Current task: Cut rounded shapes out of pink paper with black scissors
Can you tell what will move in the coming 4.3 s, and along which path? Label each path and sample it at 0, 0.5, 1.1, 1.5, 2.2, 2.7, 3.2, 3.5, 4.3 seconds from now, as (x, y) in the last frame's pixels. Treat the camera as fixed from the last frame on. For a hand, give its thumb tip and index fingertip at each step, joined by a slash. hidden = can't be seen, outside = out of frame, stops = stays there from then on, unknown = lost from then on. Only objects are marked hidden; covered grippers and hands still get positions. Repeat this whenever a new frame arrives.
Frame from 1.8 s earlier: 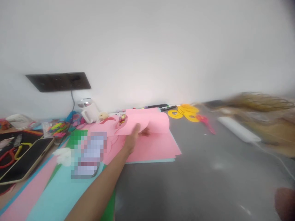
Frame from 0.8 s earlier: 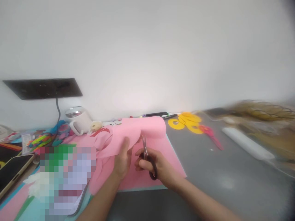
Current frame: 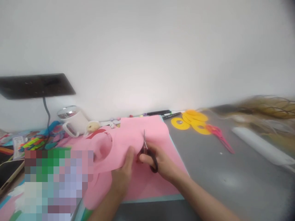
left hand: (134, 153)/(131, 147) (134, 154)/(130, 153) (132, 150)/(131, 152) (133, 153)/(129, 148) (132, 155)/(127, 151) (131, 155)/(127, 151) (131, 156)/(129, 152) (130, 156)/(127, 152) (129, 148)/(125, 149)
right hand: (137, 156)/(143, 158) (140, 160)/(143, 160) (140, 164)/(144, 159) (140, 161)/(146, 159) (139, 161)/(147, 160) (139, 161)/(147, 160) (139, 162)/(144, 160) (139, 161)/(144, 160) (136, 162)/(143, 161)

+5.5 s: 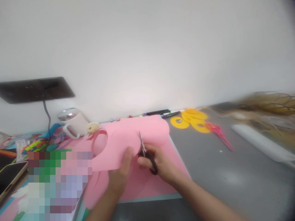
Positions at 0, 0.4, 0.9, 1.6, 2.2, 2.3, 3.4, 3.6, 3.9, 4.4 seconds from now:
pink paper sheet with cutouts: (128, 136) (128, 136) (128, 135) (130, 136) (130, 135) (130, 135) (131, 134) (131, 134) (131, 134) (133, 132)
left hand: (133, 152)/(128, 150) (129, 149)/(126, 147) (127, 148)/(124, 146) (131, 152)/(127, 149) (131, 152)/(125, 150) (130, 151)/(125, 149) (128, 149)/(125, 143) (129, 148)/(125, 149) (131, 148)/(125, 145) (131, 153)/(126, 150)

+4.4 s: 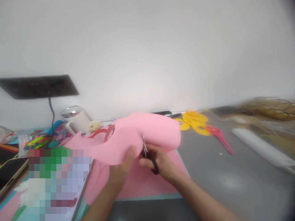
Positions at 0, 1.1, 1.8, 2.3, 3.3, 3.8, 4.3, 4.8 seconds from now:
left hand: (133, 152)/(127, 148) (132, 147)/(127, 142) (132, 146)/(126, 142) (133, 147)/(128, 141) (132, 145)/(126, 138) (131, 145)/(125, 137) (132, 145)/(126, 140) (133, 147)/(127, 139)

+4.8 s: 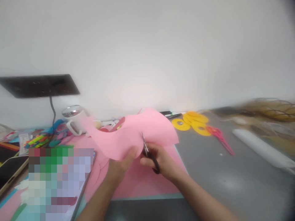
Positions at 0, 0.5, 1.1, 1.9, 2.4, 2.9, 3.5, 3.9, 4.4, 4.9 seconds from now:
left hand: (134, 146)/(128, 139) (133, 146)/(126, 137) (132, 145)/(127, 136) (132, 143)/(123, 133) (133, 144)/(126, 137) (133, 146)/(128, 141) (133, 148)/(130, 146) (131, 146)/(128, 141) stops

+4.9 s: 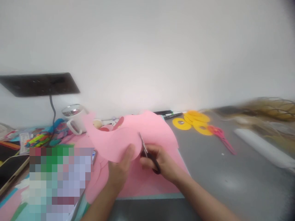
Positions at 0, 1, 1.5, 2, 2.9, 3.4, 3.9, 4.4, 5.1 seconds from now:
left hand: (132, 146)/(129, 142) (132, 147)/(126, 138) (134, 149)/(131, 148) unknown

